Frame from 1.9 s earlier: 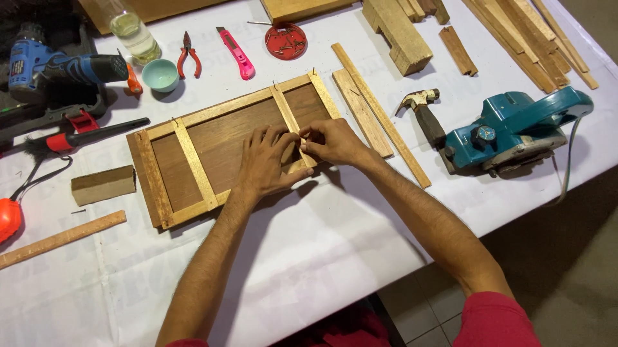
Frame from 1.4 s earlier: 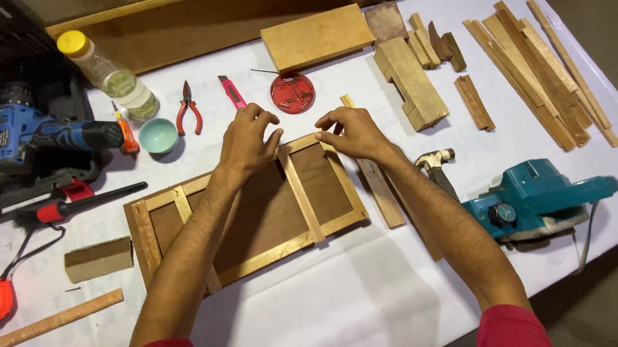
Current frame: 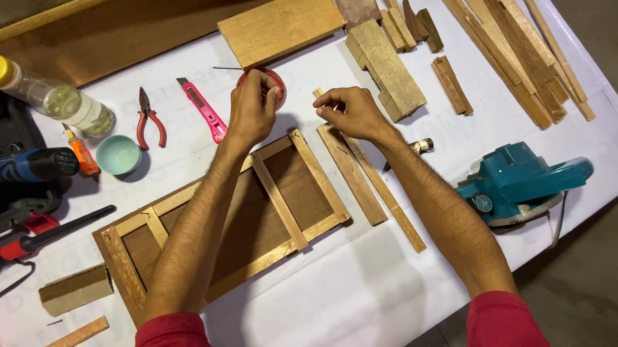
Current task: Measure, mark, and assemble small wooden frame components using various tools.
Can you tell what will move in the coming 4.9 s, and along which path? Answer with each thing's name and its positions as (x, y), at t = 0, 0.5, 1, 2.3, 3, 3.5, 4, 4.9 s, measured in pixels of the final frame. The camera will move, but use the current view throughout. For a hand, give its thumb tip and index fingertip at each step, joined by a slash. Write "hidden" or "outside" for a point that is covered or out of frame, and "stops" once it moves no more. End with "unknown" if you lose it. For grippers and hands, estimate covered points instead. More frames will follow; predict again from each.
claw hammer with black handle: (417, 148) (417, 148) (423, 145) (374, 168) (356, 167) (363, 160) (357, 155) (341, 177)
rectangular wooden frame: (232, 231) (232, 231) (232, 231) (234, 236) (224, 226) (224, 233) (219, 240) (219, 240)
short wooden cross strip: (280, 202) (280, 202) (280, 202) (280, 202) (280, 202) (280, 202) (274, 193) (273, 192)
small metal nail: hidden (323, 123) (406, 143) hidden hidden hidden (298, 223) (298, 227)
left hand: (277, 87)/(271, 87) (325, 125)/(326, 118) (409, 144)/(406, 142) (287, 250)/(285, 247) (270, 237)/(268, 232) (272, 229)/(267, 228) (294, 224)/(292, 219) (297, 230)/(294, 227)
right hand: (320, 113)/(318, 108) (366, 140)/(364, 132) (428, 167)/(445, 143) (354, 231)/(373, 181) (342, 216)/(349, 183) (348, 211)/(354, 177) (356, 206)/(360, 189) (342, 223)/(344, 210)

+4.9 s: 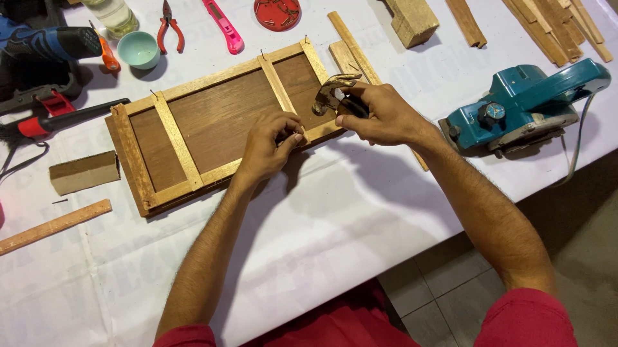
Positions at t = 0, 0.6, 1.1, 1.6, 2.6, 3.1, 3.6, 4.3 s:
claw hammer with black handle: (346, 98) (342, 102) (338, 104) (336, 99) (327, 124) (320, 123) (326, 119) (415, 80)
left hand: (301, 137)/(298, 136) (304, 135)/(302, 137) (299, 132)/(299, 130) (307, 137)/(303, 138) (306, 140)/(301, 138) (306, 141)/(301, 139) (307, 142)/(301, 140) (393, 95)/(390, 73)
right hand: (341, 119)/(345, 112) (339, 122)/(341, 116) (335, 127)/(338, 117) (334, 123)/(338, 114) (326, 141)/(328, 131) (322, 142)/(325, 132) (327, 137)/(331, 130) (410, 97)/(425, 70)

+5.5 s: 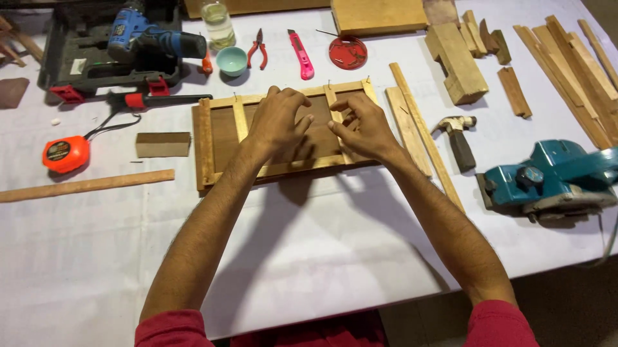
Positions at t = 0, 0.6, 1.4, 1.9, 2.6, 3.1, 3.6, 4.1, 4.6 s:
left hand: (310, 120)/(306, 107) (254, 141)/(247, 131) (342, 160)/(332, 134) (341, 160)/(331, 135) (336, 156)/(326, 133) (288, 144)/(277, 130) (232, 123)/(218, 111) (61, 164)/(40, 152) (69, 160)/(22, 146)
right hand: (331, 125)/(334, 110) (288, 146)/(289, 133) (346, 145)/(344, 141) (344, 144)/(350, 144) (335, 137)/(340, 136) (303, 112)/(301, 109) (251, 108)/(253, 100) (81, 149)/(79, 135) (61, 142)/(57, 127)

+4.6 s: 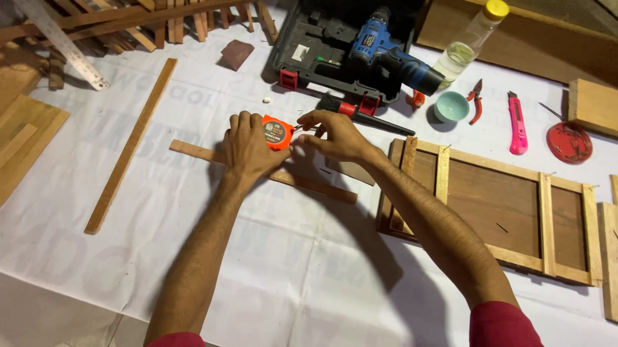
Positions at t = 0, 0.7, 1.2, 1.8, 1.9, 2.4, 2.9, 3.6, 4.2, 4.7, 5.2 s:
orange tape measure: (276, 133) (459, 123) (563, 184) (560, 242) (545, 242) (511, 244) (511, 249) (508, 248) (513, 248) (505, 245) (508, 243)
short wooden cross strip: (547, 224) (547, 224) (547, 224) (547, 224) (547, 224) (547, 224) (547, 224) (547, 224) (562, 216) (550, 214) (553, 219)
left hand: (288, 152)/(260, 124) (458, 170)/(525, 107) (605, 210)/(617, 182) (602, 274)/(617, 261) (584, 270)/(595, 258) (534, 262)/(543, 248) (509, 260)/(521, 239) (514, 261)/(533, 247) (520, 261)/(538, 250) (514, 260)/(532, 248) (512, 254)/(531, 243)
right hand: (301, 138)/(299, 121) (500, 136)/(494, 112) outside/(614, 194) outside outside outside (616, 269)/outside (579, 274)/(583, 258) (577, 283)/(586, 259) (560, 281)/(568, 251) (613, 257)/(614, 249)

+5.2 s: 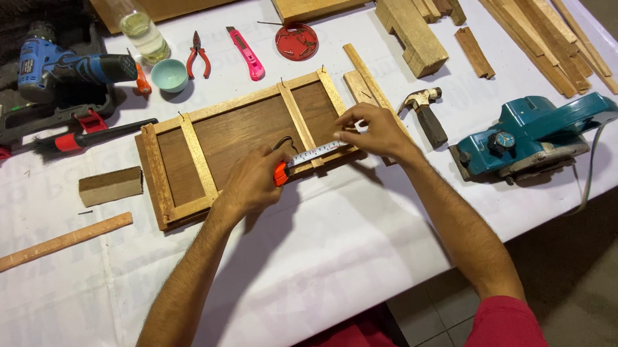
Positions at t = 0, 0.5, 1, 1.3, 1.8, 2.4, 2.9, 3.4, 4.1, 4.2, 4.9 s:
orange tape measure: (280, 173) (304, 149) (233, 139) (201, 157) (188, 136) (230, 77) (228, 54) stops
left hand: (273, 185)/(285, 165) (312, 164)/(313, 135) (261, 153)/(231, 108) (233, 171)/(194, 129) (219, 139)/(183, 107) (224, 72)/(221, 74) (232, 65)/(209, 50) (234, 68)/(211, 59) (189, 61)/(177, 47) (162, 72)/(149, 61) (10, 222)/(2, 220)
right hand: (336, 137)/(340, 128) (381, 107)/(382, 111) (335, 92)/(334, 89) (262, 110)/(254, 101) (226, 142)/(205, 148) (244, 64)/(245, 66) (223, 37)/(233, 24) (219, 37)/(214, 22) (222, 14)/(218, 10) (204, 18)/(201, 14) (67, 163)/(74, 161)

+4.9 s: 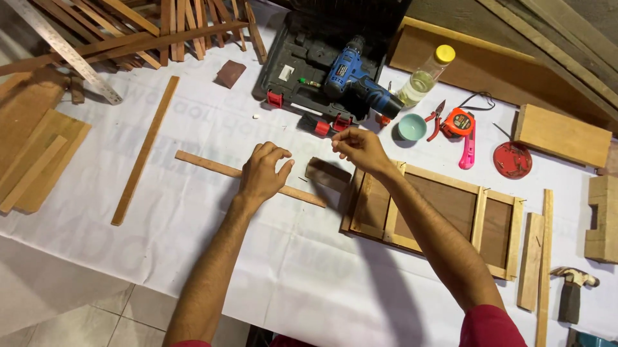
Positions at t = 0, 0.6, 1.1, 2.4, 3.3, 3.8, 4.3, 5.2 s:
blue cordless drill: (355, 77) (355, 77) (353, 71) (331, 136) (395, 197) (490, 247) (591, 267) (573, 226)
short wooden cross strip: (478, 224) (478, 224) (478, 224) (478, 224) (478, 224) (478, 224) (478, 224) (478, 209)
left hand: (293, 163)/(289, 158) (295, 174)/(294, 172) (324, 109)/(322, 105) (331, 104)/(345, 111) (418, 159)/(437, 152) (481, 216)/(489, 214) (556, 298)/(578, 263) (507, 274)/(520, 233)
right hand: (336, 145)/(335, 143) (329, 140)/(333, 135) (365, 90)/(373, 75) (340, 161)/(359, 108) (391, 207)/(433, 175) (502, 285)/(530, 225) (607, 332)/(599, 291) (598, 243)/outside

